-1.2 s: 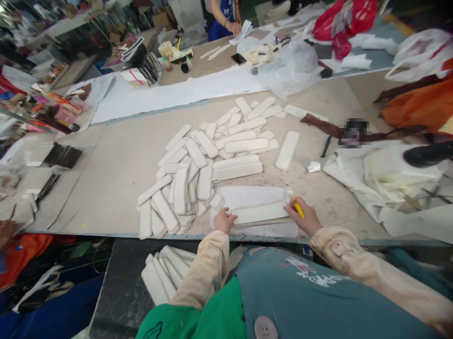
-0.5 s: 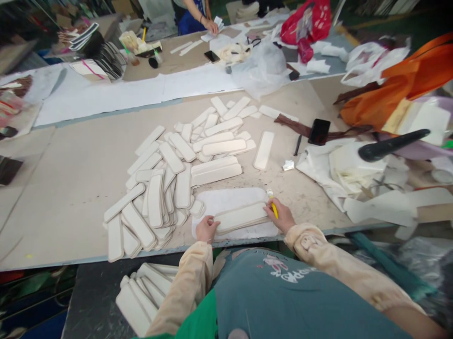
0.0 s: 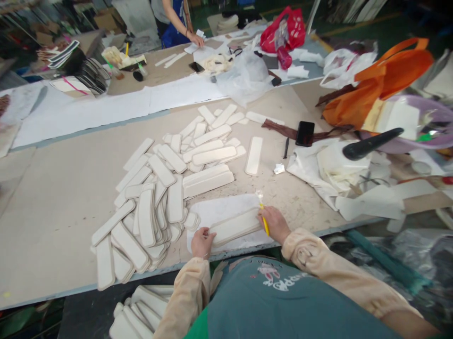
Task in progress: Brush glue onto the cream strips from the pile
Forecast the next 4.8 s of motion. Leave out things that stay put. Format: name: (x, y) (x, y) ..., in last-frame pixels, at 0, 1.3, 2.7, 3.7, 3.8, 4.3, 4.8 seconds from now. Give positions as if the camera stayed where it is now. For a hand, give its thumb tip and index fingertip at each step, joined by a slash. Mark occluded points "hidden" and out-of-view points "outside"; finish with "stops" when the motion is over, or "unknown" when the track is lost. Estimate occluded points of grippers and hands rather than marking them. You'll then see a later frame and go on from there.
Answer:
yellow-handled glue brush: (265, 220) (290, 217) (378, 233) (353, 228) (351, 228) (326, 233) (311, 232)
cream rounded strip: (236, 227) (243, 229) (284, 223) (284, 217) (289, 223) (265, 221) (259, 212)
left hand: (213, 233)/(209, 231) (228, 226)/(221, 222) (220, 208)/(212, 197) (226, 203)/(211, 187) (230, 202)/(213, 183) (258, 207)/(249, 190) (257, 195)/(253, 183)
right hand: (260, 217)/(257, 217) (279, 221)/(279, 212) (359, 232)/(356, 224) unknown

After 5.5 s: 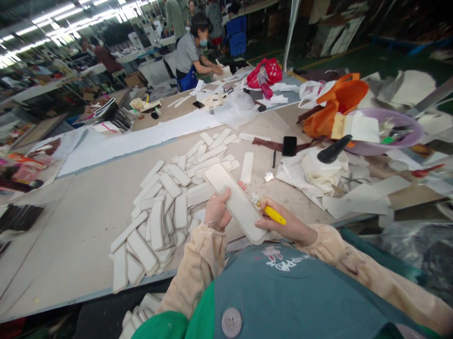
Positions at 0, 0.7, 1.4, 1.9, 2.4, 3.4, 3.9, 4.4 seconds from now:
yellow-handled glue brush: (272, 213) (274, 219) (300, 200) (310, 198) (326, 193) (316, 181) (320, 178) (323, 175)
cream rounded strip: (237, 202) (239, 212) (249, 215) (255, 220) (274, 225) (287, 226) (294, 220) (291, 221)
left hand: (233, 188)/(235, 184) (215, 181)/(215, 177) (220, 223)/(220, 224) (226, 233)/(222, 237) (245, 249)/(249, 234) (289, 230)/(288, 232) (298, 251)/(288, 229) (289, 251)/(290, 242)
right hand: (260, 225)/(263, 213) (262, 227)/(267, 219) (284, 199)/(297, 195) (289, 197)/(303, 195) (302, 196)/(314, 189) (298, 192)/(307, 181) unknown

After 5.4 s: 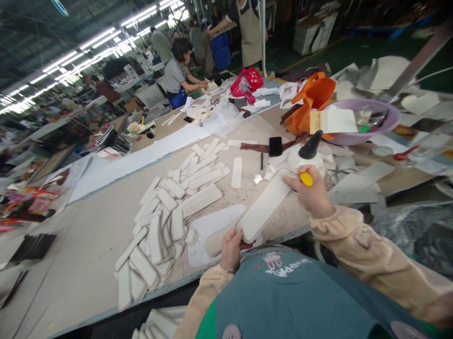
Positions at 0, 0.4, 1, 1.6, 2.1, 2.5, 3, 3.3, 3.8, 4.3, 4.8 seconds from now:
yellow-handled glue brush: (305, 177) (304, 181) (312, 170) (317, 170) (325, 169) (304, 170) (283, 161) (254, 173) (231, 170) (245, 187) (266, 207)
cream rounded strip: (265, 206) (262, 213) (263, 203) (270, 205) (274, 207) (273, 194) (255, 206) (250, 209) (234, 211) (181, 177) (178, 179)
right hand: (286, 177)/(300, 173) (290, 178)/(302, 177) (293, 173)/(307, 171) (299, 172)/(313, 169) (301, 172)/(313, 170) (285, 172)/(298, 167) (262, 167)/(278, 161) (235, 178)/(247, 170) (219, 177)/(229, 170) (236, 186)/(243, 185) (258, 207)/(260, 205)

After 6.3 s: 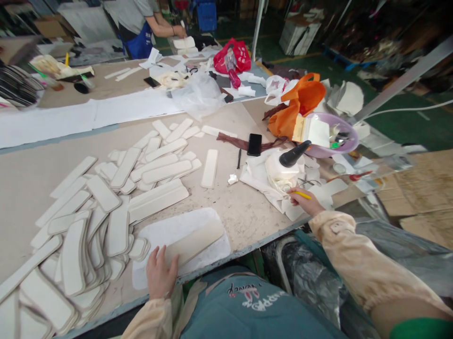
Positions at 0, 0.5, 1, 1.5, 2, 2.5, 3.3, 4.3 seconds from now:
yellow-handled glue brush: (299, 194) (294, 197) (300, 217) (188, 260) (173, 263) (215, 239) (175, 269) (233, 241)
left hand: (174, 255)/(166, 246) (176, 265)/(159, 253) (174, 276)/(164, 250) (171, 278)/(164, 253) stops
right hand: (291, 194)/(288, 193) (293, 199)/(290, 197) (293, 217)/(290, 217) (180, 263)/(180, 264) (164, 266)/(167, 270) (206, 238)/(208, 240) (166, 272)/(169, 278) (222, 239)/(224, 242)

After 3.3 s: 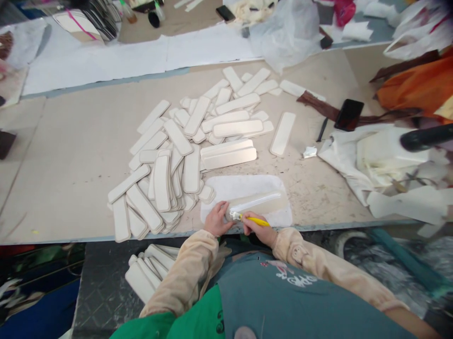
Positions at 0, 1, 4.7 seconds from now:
yellow-handled glue brush: (251, 219) (322, 213) (350, 227)
right hand: (245, 219)/(244, 225) (308, 208)/(305, 211) (328, 228)/(328, 223)

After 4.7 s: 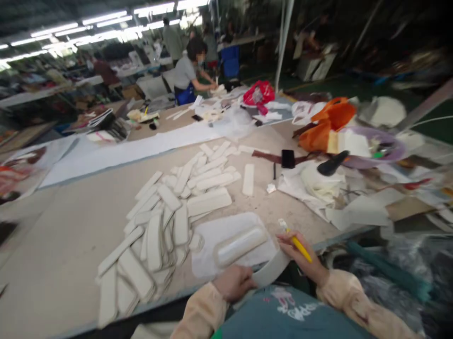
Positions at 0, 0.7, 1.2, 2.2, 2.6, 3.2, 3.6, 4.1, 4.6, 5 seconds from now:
yellow-handled glue brush: (298, 244) (273, 238) (264, 231) (241, 260) (255, 249) (274, 235) (275, 237) (278, 230) (259, 233) (270, 220)
cream rounded strip: (270, 271) (242, 255) (239, 249) (234, 251) (233, 253) (245, 250) (238, 240) (235, 242) (230, 252) (245, 241)
right hand: (284, 250)/(286, 246) (263, 240)/(267, 238) (256, 233)/(260, 231) (238, 265)/(237, 259) (251, 256)/(247, 245) (266, 239)/(264, 228) (265, 247)/(263, 234) (266, 236)/(270, 231) (251, 240)/(253, 235) (254, 232)/(259, 223)

